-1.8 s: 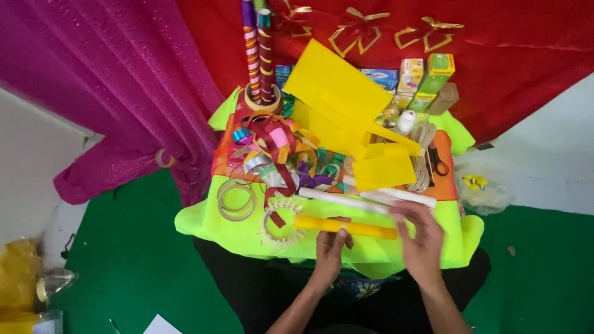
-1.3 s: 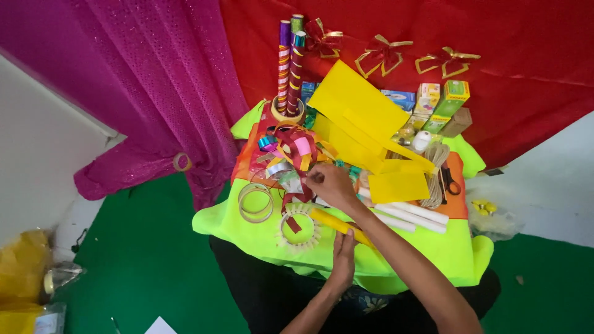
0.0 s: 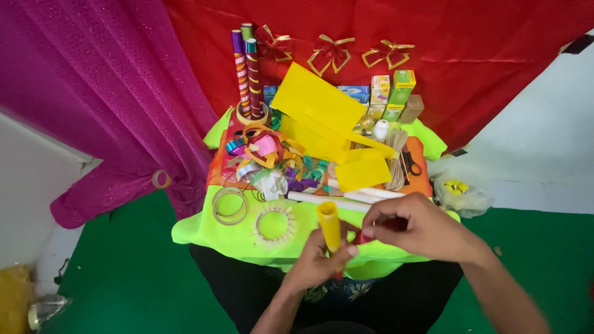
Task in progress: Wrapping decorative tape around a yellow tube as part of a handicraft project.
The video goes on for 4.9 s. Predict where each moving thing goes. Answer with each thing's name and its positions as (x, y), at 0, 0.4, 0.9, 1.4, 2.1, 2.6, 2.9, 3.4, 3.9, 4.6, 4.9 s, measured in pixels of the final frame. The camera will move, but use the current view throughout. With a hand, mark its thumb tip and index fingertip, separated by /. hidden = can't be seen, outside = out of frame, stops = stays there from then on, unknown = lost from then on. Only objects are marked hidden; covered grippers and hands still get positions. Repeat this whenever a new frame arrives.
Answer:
yellow paper tube: (332, 234) (321, 242) (306, 235) (329, 242) (320, 250) (326, 259) (326, 262) (334, 253) stops
dark red ribbon: (360, 239) (375, 251) (389, 264) (347, 269) (354, 260) (359, 246) (355, 249) (351, 249) (352, 254) stops
left hand: (358, 249)/(351, 249) (343, 252)/(332, 256) (330, 246)/(321, 248) (350, 260)/(337, 263) (326, 239)/(336, 245) (340, 246)/(347, 240) (345, 252)/(348, 248) (348, 255)/(349, 247) (348, 250)/(343, 260) stops
right hand: (366, 237)/(360, 236) (415, 254)/(406, 245) (454, 280)/(447, 278) (348, 264)/(348, 254) (364, 258)/(360, 240) (363, 247)/(359, 237) (357, 243)/(354, 239) (350, 247)/(353, 233) (350, 250)/(349, 241) stops

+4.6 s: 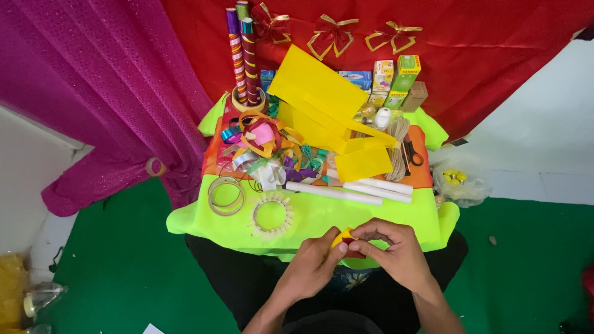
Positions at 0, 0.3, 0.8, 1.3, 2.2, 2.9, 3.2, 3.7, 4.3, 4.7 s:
yellow paper tube: (335, 244) (336, 244) (331, 247) (313, 258) (308, 260) (291, 274) (274, 282) (270, 285) (270, 281) (271, 280)
dark red ribbon: (352, 249) (352, 249) (350, 246) (350, 246) (345, 244) (323, 256) (306, 261) (302, 263) (302, 258) (304, 256)
left hand: (348, 245)/(341, 255) (348, 244)/(340, 254) (349, 244)/(338, 253) (350, 246)/(337, 252) (347, 247)/(332, 253) (324, 257)/(314, 266) (305, 262)/(297, 270) (301, 264)/(294, 271) (302, 259)/(291, 270) (303, 257)/(293, 269)
right hand: (351, 247)/(350, 237) (350, 248)/(351, 239) (351, 247)/(349, 235) (350, 245)/(349, 241) (348, 244)/(347, 240) (334, 244)/(331, 237) (303, 208)/(301, 205) (287, 201)/(288, 200) (288, 199)/(288, 201) (292, 196)/(293, 197)

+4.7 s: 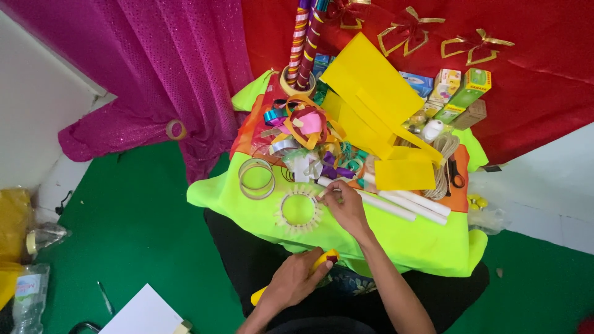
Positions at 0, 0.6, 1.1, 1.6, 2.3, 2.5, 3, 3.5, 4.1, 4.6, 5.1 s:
yellow paper tube: (295, 276) (309, 269) (317, 271) (316, 272) (318, 272) (318, 269) (319, 266) (323, 268) (325, 264) stops
dark red ribbon: (332, 260) (356, 260) (368, 266) (367, 266) (370, 266) (369, 263) (370, 262) (372, 268) (374, 262) (372, 259) (369, 260)
small piece of masking tape: (322, 193) (369, 252) (375, 264) (375, 265) (372, 264) (371, 261) (369, 259) hidden hidden (371, 253) (371, 253)
left hand: (333, 261)/(318, 270) (355, 264)/(337, 266) (370, 272)/(350, 271) (371, 272)/(351, 269) (373, 272)/(348, 274) (373, 266)/(349, 269) (369, 265)/(349, 258) (372, 271)/(351, 261) (372, 267)/(353, 255) (373, 263)/(354, 253) (366, 258)/(359, 246)
right hand: (327, 193)/(326, 194) (374, 255)/(375, 255) (375, 267)/(373, 263) (372, 266)/(373, 264) (370, 265)/(371, 260) (370, 262)/(372, 258) (387, 260)/(386, 250) (376, 268)/(374, 267) (374, 257)/(376, 264) (389, 252)/(374, 253) (373, 249)/(372, 251)

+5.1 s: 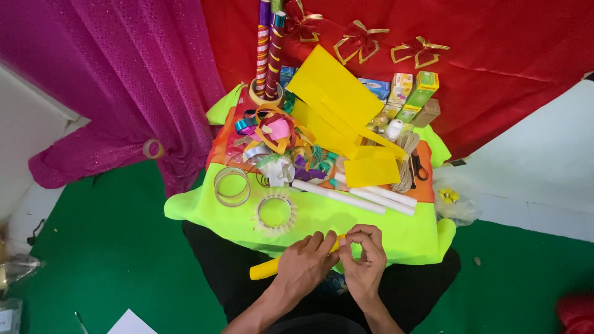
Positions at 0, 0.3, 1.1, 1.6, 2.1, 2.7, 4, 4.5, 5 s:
yellow paper tube: (300, 257) (302, 260) (306, 262) (306, 261) (307, 262) (308, 262) (327, 262) (319, 278) (322, 288)
dark red ribbon: (341, 250) (339, 251) (342, 253) (342, 253) (343, 252) hidden (344, 253) (353, 258) (351, 269)
small piece of masking tape: (342, 244) (342, 245) hidden hidden hidden hidden (340, 249) (337, 248) (334, 258)
left hand: (339, 250)/(331, 239) (345, 253)/(332, 241) (347, 255)/(335, 242) (342, 251)/(334, 241) (345, 254)/(336, 243) (347, 255)/(336, 243) (347, 253)/(338, 262) (343, 253)/(341, 266) (337, 261)/(335, 282)
right hand: (343, 239)/(343, 241) (352, 244)/(344, 243) (348, 238)/(347, 247) (345, 239)/(348, 246) (346, 248)/(347, 246) (344, 247)/(348, 248) (348, 257)/(351, 255) (346, 258)/(351, 255) (343, 265)/(338, 249)

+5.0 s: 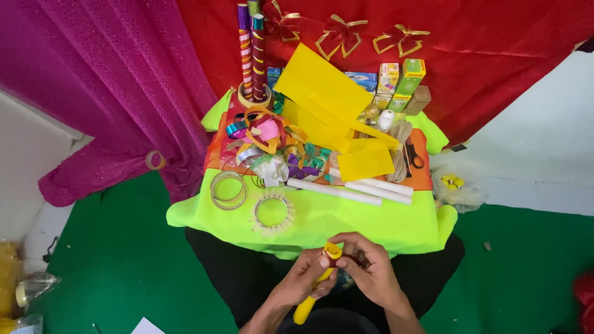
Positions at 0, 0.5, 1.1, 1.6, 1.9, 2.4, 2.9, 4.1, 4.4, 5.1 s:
yellow paper tube: (316, 283) (320, 272) (318, 274) (317, 279) (319, 275) (335, 261) (350, 276) (348, 300) (330, 266) (330, 258)
dark red ribbon: (343, 262) (349, 266) (348, 272) (346, 274) (348, 274) (343, 275) (347, 289) (349, 295) (355, 276) (330, 264)
left hand: (328, 255)/(328, 276) (327, 257)/(346, 264) (320, 256)/(326, 283) (321, 262)/(324, 297) (319, 258)/(333, 270) (329, 272)/(333, 254) (318, 285)/(327, 266) (322, 291)/(328, 275) (313, 269)/(327, 260) (322, 254)/(325, 243)
right hand: (335, 258)/(330, 243) (334, 266)/(331, 252) (333, 274)/(330, 262) (325, 280)/(319, 260) (327, 278)/(324, 261) (328, 270)/(331, 258) (319, 286)/(335, 281) (333, 288)/(335, 282) (328, 280)/(339, 275) (327, 275)/(336, 268)

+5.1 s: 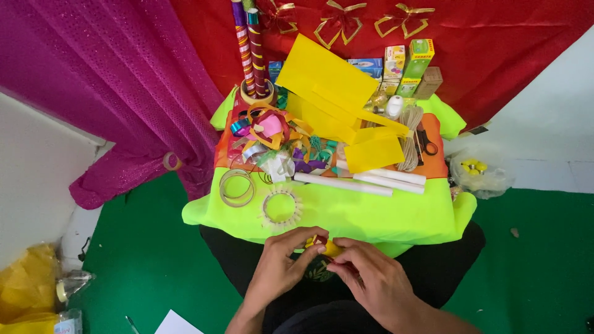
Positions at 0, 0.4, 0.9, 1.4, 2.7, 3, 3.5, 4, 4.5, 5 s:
yellow paper tube: (332, 251) (339, 258) (361, 282) (338, 254) (347, 295) (344, 298) (343, 296) (337, 262) (337, 280) (338, 287)
dark red ribbon: (332, 258) (335, 262) (348, 272) (339, 259) (344, 287) (345, 289) (342, 289) (344, 262) (345, 273) (340, 272)
left hand: (324, 248)/(327, 237) (327, 257)/(331, 245) (327, 266)/(336, 253) (330, 256)/(329, 242) (320, 276)/(330, 259) (320, 280)/(329, 263) (318, 276)/(329, 259) (332, 260)/(328, 245) (322, 268)/(326, 253) (317, 274)/(327, 256)
right hand: (330, 269)/(339, 261) (338, 272)/(352, 268) (341, 266)/(349, 263) (332, 262)/(343, 260) (336, 275)/(329, 276) (337, 279)/(338, 274) (332, 274)/(330, 280) (329, 261)/(330, 247) (342, 278)/(354, 279) (344, 265)/(353, 270)

